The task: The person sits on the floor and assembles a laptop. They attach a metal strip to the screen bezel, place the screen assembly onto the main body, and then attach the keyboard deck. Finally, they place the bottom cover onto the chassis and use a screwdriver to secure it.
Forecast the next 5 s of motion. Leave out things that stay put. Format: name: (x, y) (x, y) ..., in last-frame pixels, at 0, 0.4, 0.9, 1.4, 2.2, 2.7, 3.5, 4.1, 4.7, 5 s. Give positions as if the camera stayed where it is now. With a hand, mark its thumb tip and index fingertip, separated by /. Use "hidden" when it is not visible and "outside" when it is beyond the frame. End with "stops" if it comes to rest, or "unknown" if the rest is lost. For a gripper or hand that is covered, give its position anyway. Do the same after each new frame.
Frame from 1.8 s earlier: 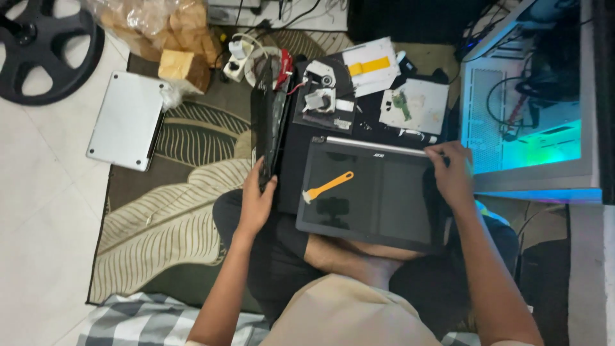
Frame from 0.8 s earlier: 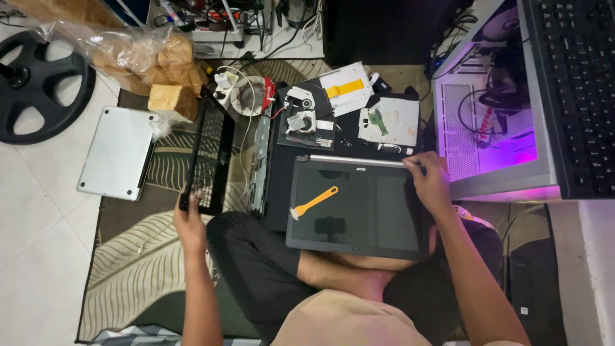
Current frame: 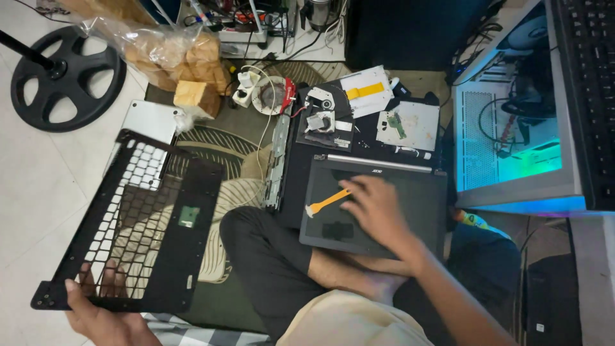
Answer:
black laptop keyboard deck: (137, 223) (202, 181) (375, 200) (410, 215) (403, 206) (404, 202) (372, 219) (373, 220) (381, 213) (374, 206)
small orange-handled brush: (329, 201) (339, 208) (413, 214) (548, 225) (512, 208) (537, 200) (475, 233) (472, 230) (487, 226) (467, 215)
left hand: (67, 281)/(84, 277) (141, 249)/(145, 234) (300, 214)/(305, 207) (338, 228)/(351, 222) (333, 219)/(344, 210) (336, 212)/(346, 206) (319, 200)/(317, 192) (319, 209)/(310, 192) (329, 220)/(322, 196) (325, 209)/(317, 188)
right hand: (344, 205)/(341, 183) (346, 211)/(348, 210) (517, 259)/(507, 204) (542, 210)/(532, 218) (511, 201)/(502, 203) (545, 193)/(536, 199) (446, 232)/(456, 234) (441, 233)/(456, 244) (448, 226)/(467, 234) (433, 228)/(467, 209)

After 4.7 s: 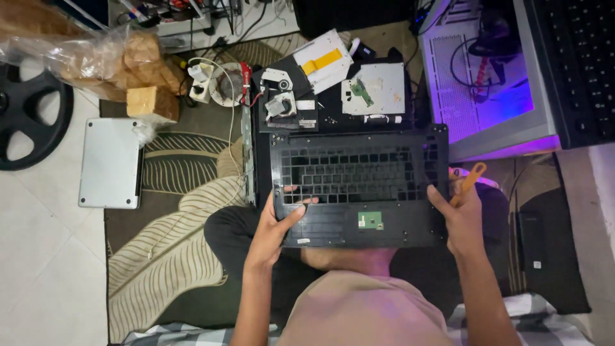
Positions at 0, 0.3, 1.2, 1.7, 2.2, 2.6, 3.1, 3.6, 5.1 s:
black laptop keyboard deck: (358, 189) (348, 185) (354, 150) (344, 186) (348, 160) (351, 141) (339, 163) (363, 181) (302, 160)
small orange-handled brush: (469, 182) (446, 175) (418, 209) (456, 206) (452, 205) (455, 195) (443, 187) (372, 122) (436, 187)
left hand: (305, 210)/(295, 184) (296, 200)/(286, 179) (353, 224)/(327, 209) (309, 221)/(302, 201) (315, 193)/(316, 172) (350, 181)/(331, 158) (330, 190)/(318, 165) (364, 219)/(348, 186) (281, 190)/(281, 169)
right hand: (430, 188)/(451, 193) (414, 194)/(445, 169) (388, 196)/(410, 214) (419, 217)/(444, 219) (415, 208)/(441, 213) (414, 190)/(442, 201) (448, 177)/(423, 183) (361, 122)/(357, 125) (442, 173)/(427, 189)

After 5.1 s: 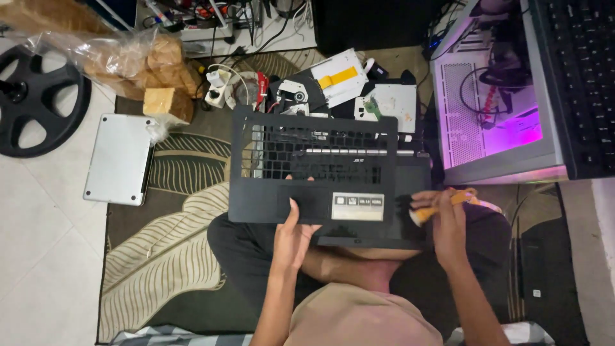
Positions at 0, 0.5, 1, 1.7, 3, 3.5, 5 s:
black laptop keyboard deck: (313, 168) (346, 183) (383, 162) (345, 161) (359, 204) (359, 205) (354, 205)
small orange-handled brush: (442, 205) (445, 219) (474, 234) (397, 265) (443, 227) stops
left hand: (291, 196)/(292, 175) (345, 224)/(315, 186) (325, 212)/(309, 192) (299, 236)/(296, 218) (310, 233)/(285, 204) (307, 232)/(286, 203) (241, 182)/(242, 176)
right hand: (449, 192)/(433, 206) (413, 222)/(434, 231) (434, 223)/(453, 240) (358, 259)/(380, 267) (424, 231)/(439, 238) (428, 229)/(440, 238) (428, 229)/(434, 244)

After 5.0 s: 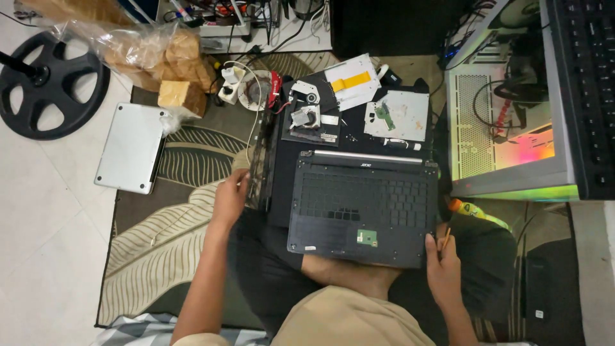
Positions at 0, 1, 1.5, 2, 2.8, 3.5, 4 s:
small orange-handled brush: (445, 240) (467, 247) (466, 231) (364, 193) (284, 160) stops
perforated silver metal plate: (258, 159) (221, 147) (155, 138) (144, 165) (174, 230) (326, 220) (402, 229)
left hand: (247, 178)/(249, 172) (203, 169)/(199, 171) (173, 188)/(164, 189) (174, 217)/(158, 212) (188, 246)/(186, 231) (299, 221)/(312, 200) (321, 229)/(332, 226)
right hand: (431, 239)/(436, 255) (444, 242)/(452, 247) (474, 227)/(454, 227) (368, 197)/(368, 193) (287, 156)/(297, 147) (414, 210)/(407, 186) (484, 238)/(489, 227)

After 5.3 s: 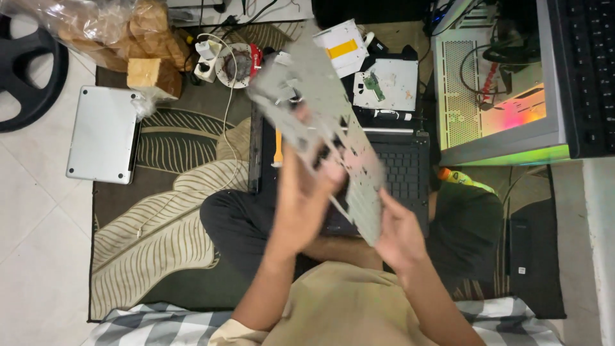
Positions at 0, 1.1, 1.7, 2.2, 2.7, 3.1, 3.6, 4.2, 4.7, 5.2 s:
perforated silver metal plate: (322, 135) (323, 183) (402, 262) (407, 192) (376, 198) (368, 193) (357, 190) stops
left hand: (344, 168)/(292, 105) (294, 151)/(299, 154) (385, 239)/(394, 226) (290, 201)/(317, 192) (282, 176)/(279, 163) (269, 158)/(269, 151) (247, 119)/(249, 115) (232, 114)/(226, 99) (279, 160)/(276, 154) (281, 155)/(277, 151)
right hand: (375, 184)/(359, 186) (410, 206)/(384, 201) (450, 224)/(450, 206) (468, 198)/(475, 197) (432, 177)/(434, 186) (427, 170)/(426, 175) (410, 168)/(408, 177) (410, 168)/(410, 171) (412, 174)/(428, 165) (415, 181)/(428, 172)

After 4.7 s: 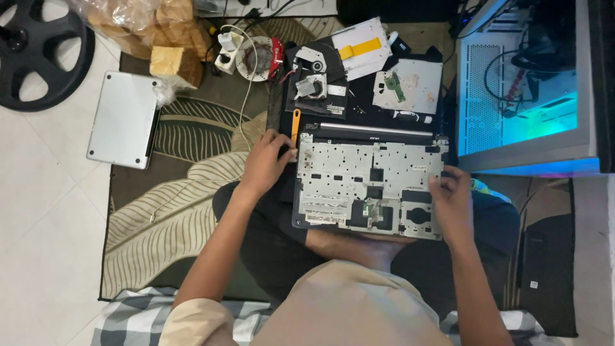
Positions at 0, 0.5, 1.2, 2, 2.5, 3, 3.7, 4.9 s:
left hand: (295, 153)/(291, 148) (297, 149)/(293, 144) (315, 148)/(302, 130) (310, 143)/(305, 128) (311, 137)/(308, 128) (309, 133)/(307, 128) (319, 128)/(315, 125) (437, 135)/(438, 140)
right hand: (428, 177)/(445, 169) (431, 183)/(445, 176) (431, 185)/(448, 174) (440, 181)/(450, 170) (328, 160)/(324, 142) (327, 157)/(322, 140) (456, 153)/(465, 144) (438, 150)/(435, 148)

